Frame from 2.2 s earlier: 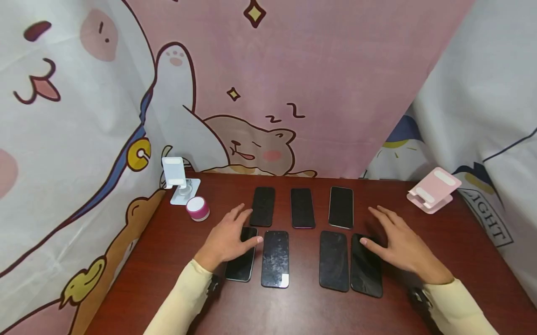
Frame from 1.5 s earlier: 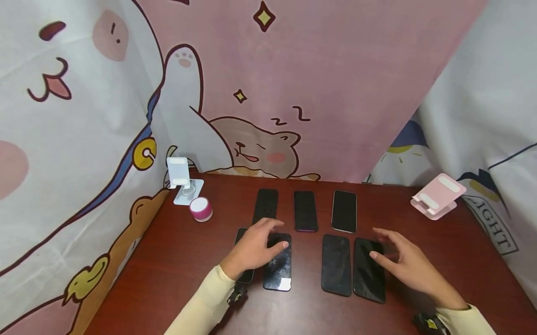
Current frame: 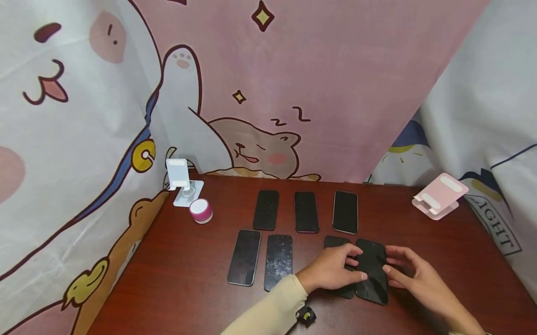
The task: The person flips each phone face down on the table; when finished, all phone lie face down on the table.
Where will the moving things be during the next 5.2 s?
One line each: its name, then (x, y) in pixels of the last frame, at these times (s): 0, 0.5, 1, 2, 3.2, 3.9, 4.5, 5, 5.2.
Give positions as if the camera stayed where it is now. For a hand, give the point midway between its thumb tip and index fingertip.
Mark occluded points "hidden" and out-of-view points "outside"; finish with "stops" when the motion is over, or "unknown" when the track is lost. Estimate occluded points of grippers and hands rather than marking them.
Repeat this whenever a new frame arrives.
large black phone: (371, 271) (370, 271) (373, 271) (371, 267) (383, 266) (382, 260) (379, 265) stops
right hand: (391, 257) (390, 259) (391, 260) (379, 260) (394, 255) (393, 246) (393, 255) (391, 258) (390, 259)

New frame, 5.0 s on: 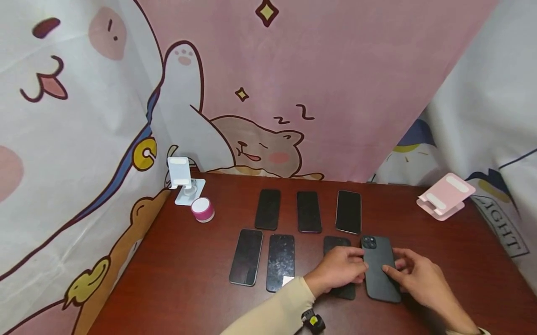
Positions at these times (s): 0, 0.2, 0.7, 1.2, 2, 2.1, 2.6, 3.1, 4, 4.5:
left hand: (375, 260) (374, 259) (374, 260) (366, 261) (328, 254) (328, 254) (333, 252) (327, 248) (336, 249) (341, 254)
right hand: (395, 259) (395, 260) (395, 262) (389, 258) (356, 253) (355, 252) (350, 253) (347, 254) (338, 251) (342, 250)

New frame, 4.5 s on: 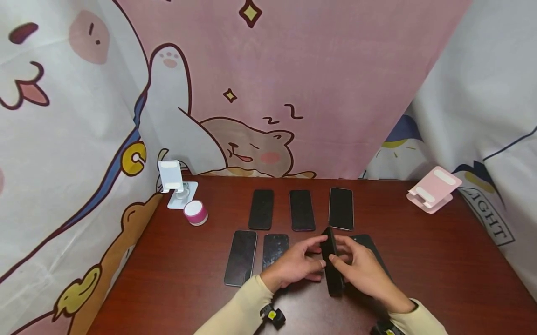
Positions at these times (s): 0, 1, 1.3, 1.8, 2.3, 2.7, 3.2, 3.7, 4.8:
left hand: (334, 251) (329, 251) (327, 250) (322, 253) (319, 254) (320, 256) (320, 254) (312, 252) (266, 249)
right hand: (335, 247) (342, 242) (343, 242) (344, 248) (342, 253) (342, 254) (343, 254) (334, 247) (294, 252)

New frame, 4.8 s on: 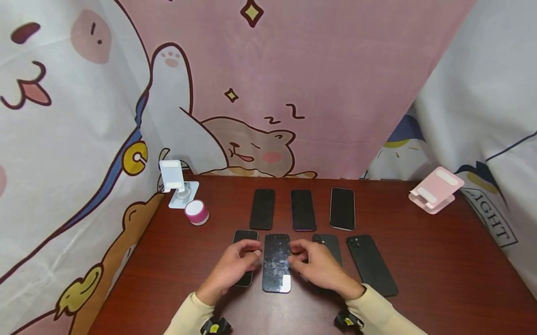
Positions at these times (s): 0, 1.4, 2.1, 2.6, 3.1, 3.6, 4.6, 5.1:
black phone with smudged screen: (277, 263) (277, 262) (286, 261) (298, 263) (296, 262) (294, 260) (284, 261) (284, 262)
left hand: (267, 249) (271, 243) (291, 249) (299, 257) (291, 252) (292, 256) (278, 255) (279, 256)
right hand: (295, 253) (292, 255) (294, 249) (303, 248) (304, 248) (303, 246) (300, 251) (301, 253)

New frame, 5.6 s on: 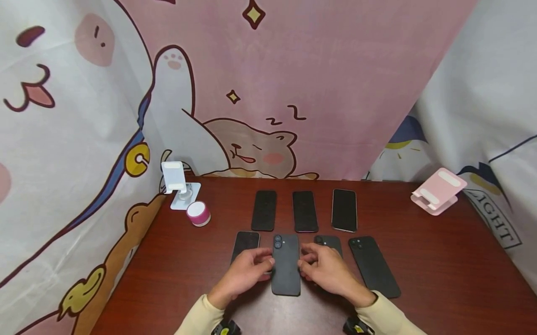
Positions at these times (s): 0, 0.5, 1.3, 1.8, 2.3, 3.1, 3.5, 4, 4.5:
light blue phone: (244, 259) (244, 259) (244, 259) (244, 259) (245, 259) (244, 259) (248, 258) (253, 257) (263, 258)
left hand: (280, 257) (274, 252) (241, 248) (240, 250) (241, 249) (239, 246) (246, 246) (256, 247) (267, 254)
right hand: (305, 255) (300, 252) (276, 248) (267, 253) (262, 255) (262, 256) (262, 257) (262, 253) (266, 249)

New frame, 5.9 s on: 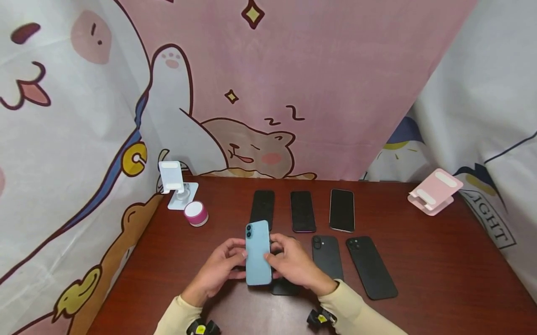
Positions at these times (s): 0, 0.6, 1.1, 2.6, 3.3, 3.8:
light blue phone: (258, 253) (252, 260) (246, 263) stops
left hand: (253, 248) (247, 253) (243, 255) (255, 224) (258, 204) (258, 206)
right hand: (269, 247) (268, 255) (264, 257) (269, 231) (278, 209) (278, 209)

